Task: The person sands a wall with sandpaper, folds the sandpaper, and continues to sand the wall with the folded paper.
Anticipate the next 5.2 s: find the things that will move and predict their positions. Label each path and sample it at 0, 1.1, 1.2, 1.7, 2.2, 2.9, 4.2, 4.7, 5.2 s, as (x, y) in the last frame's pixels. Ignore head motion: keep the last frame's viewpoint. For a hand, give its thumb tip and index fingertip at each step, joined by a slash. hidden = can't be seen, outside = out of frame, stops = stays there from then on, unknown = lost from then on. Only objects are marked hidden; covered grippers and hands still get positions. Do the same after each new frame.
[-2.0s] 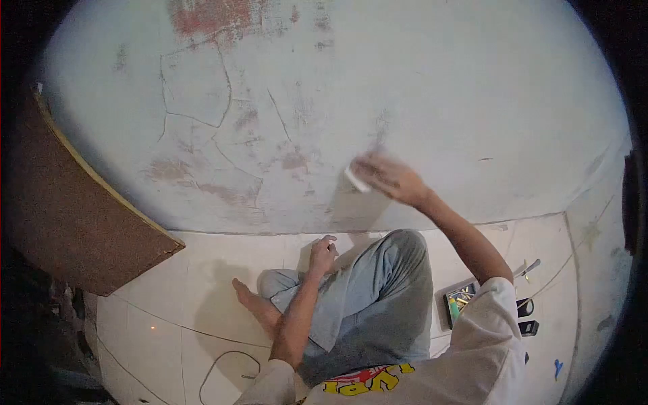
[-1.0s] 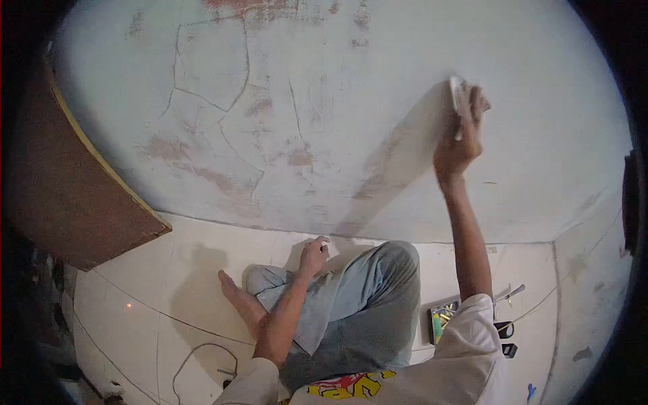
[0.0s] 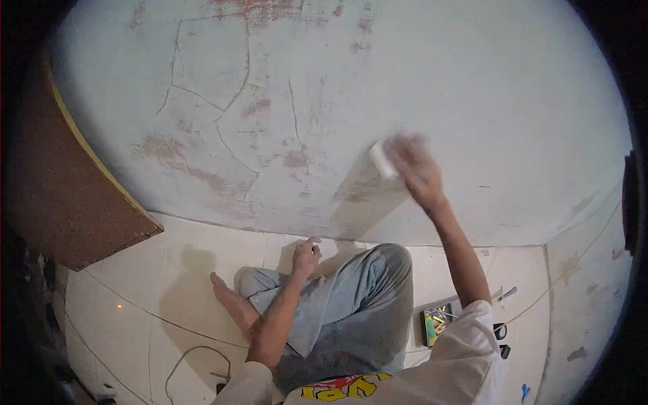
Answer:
folded sandpaper, maroon with white backing: (391, 157) (362, 189) (407, 136) (365, 181) (357, 197) (368, 167) (396, 78) (378, 120) (359, 176)
right hand: (399, 163)/(392, 141) (373, 195)/(360, 179) (408, 144)/(405, 124) (377, 185)/(363, 170) (368, 207)/(356, 191) (368, 172)/(365, 154) (394, 94)/(392, 67) (383, 128)/(376, 105) (361, 179)/(355, 164)

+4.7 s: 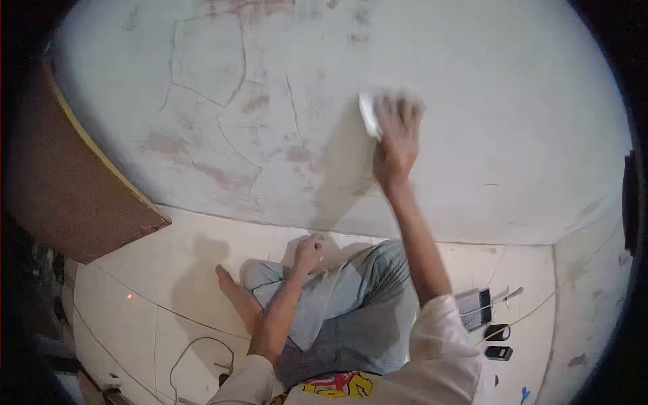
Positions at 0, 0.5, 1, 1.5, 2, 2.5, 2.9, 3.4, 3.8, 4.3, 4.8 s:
folded sandpaper, maroon with white backing: (381, 114) (363, 172) (363, 194) (327, 183) (333, 229) (332, 230) (327, 237) (323, 238) stops
left hand: (320, 240)/(321, 232) (317, 245)/(318, 239) (319, 240)/(319, 235) (318, 239)/(320, 235) (325, 229)/(325, 226) (325, 227)/(324, 221) (321, 225)/(322, 220) (319, 225)/(318, 219) (320, 226)/(319, 220) (313, 229)/(308, 221) (315, 231)/(311, 222)
right hand: (386, 123)/(378, 100) (365, 175)/(359, 159) (364, 198)/(361, 183) (334, 186)/(333, 178) (340, 219)/(336, 215) (335, 221)/(335, 221) (330, 226)/(327, 225) (335, 224)/(333, 226) (337, 226)/(335, 225) (327, 228)/(327, 230) (327, 224)/(327, 229)

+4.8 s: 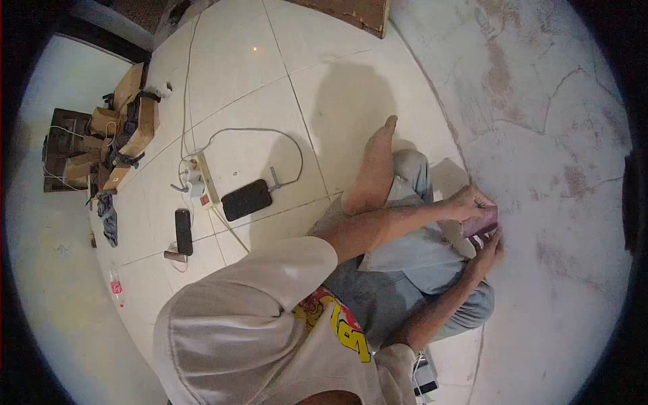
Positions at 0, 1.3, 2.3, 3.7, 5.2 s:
folded sandpaper, maroon with white backing: (480, 223) (477, 222) (486, 226) (499, 236) (548, 237)
left hand: (489, 216)/(493, 205) (485, 215)/(491, 205) (499, 215)/(501, 212) (476, 265)/(505, 256) (537, 234)/(561, 246)
right hand: (498, 225)/(490, 224) (402, 365)/(426, 334) (512, 254)/(511, 250) (501, 248)/(492, 249) (491, 236)/(495, 232)

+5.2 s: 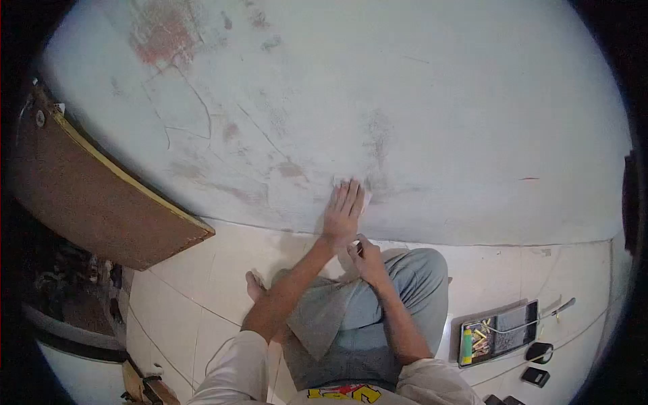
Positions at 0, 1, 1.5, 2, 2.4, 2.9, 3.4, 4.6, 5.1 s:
folded sandpaper, maroon with white backing: (351, 194) (348, 102) (351, 131) (359, 183) (359, 166) (347, 111) (359, 92) (336, 99) (348, 124)
left hand: (351, 203)/(358, 180) (360, 133)/(363, 89) (359, 155)/(363, 118) (361, 198)/(367, 170) (367, 183)/(372, 156) (366, 137)/(360, 98) (378, 128)/(368, 86) (354, 126)/(349, 84) (358, 145)/(356, 108)
right hand: (350, 245)/(354, 237) (348, 248)/(352, 242) (344, 253)/(350, 245) (345, 255)/(352, 250) (344, 255)/(348, 246) (343, 254)/(349, 248) stops

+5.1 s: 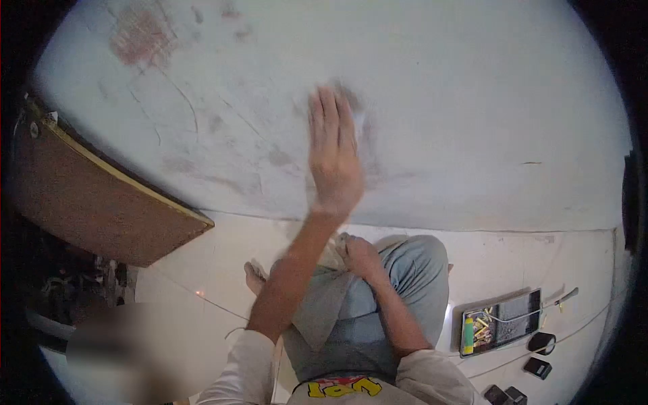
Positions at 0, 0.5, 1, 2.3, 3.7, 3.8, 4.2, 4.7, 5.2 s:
folded sandpaper, maroon with white backing: (332, 108) (345, 181) (347, 179) (347, 175) (345, 121) (324, 68) (353, 178) (349, 174) (340, 118)
left hand: (345, 131)/(339, 92) (351, 197)/(350, 168) (349, 195)/(351, 166) (353, 189)/(354, 161) (361, 142)/(352, 108) (360, 101)/(338, 57) (356, 192)/(357, 165) (354, 187)/(354, 160) (344, 144)/(349, 104)
right hand: (340, 245)/(346, 239) (342, 251)/(347, 239) (340, 248)/(347, 240) (341, 249)/(347, 239) (339, 241)/(345, 226) (337, 250)/(343, 244) (340, 253)/(348, 244) (340, 254)/(348, 245) (338, 250)/(345, 240)

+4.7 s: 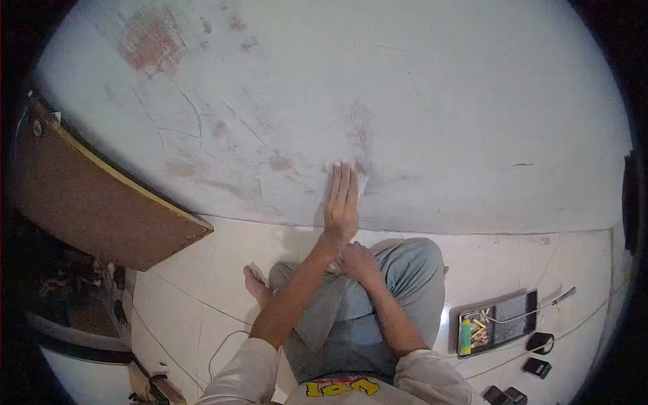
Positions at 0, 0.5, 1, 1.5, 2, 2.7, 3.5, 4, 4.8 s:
folded sandpaper, maroon with white backing: (346, 178) (338, 125) (326, 97) (332, 123) (345, 170) (345, 111) (336, 141) (316, 157) (354, 236)
left hand: (351, 191)/(351, 165) (341, 149)/(346, 112) (351, 123)/(335, 86) (352, 147)/(342, 111) (348, 185)/(348, 156) (352, 137)/(355, 96) (345, 162)/(345, 127) (330, 173)/(312, 150) (331, 228)/(338, 231)
right hand: (337, 257)/(345, 248) (336, 253)/(342, 244) (337, 255)/(342, 245) (337, 256)/(343, 245) (338, 256)/(345, 249) (336, 255)/(342, 245) (336, 254)/(341, 240) (335, 254)/(345, 248) (356, 229)/(352, 229)

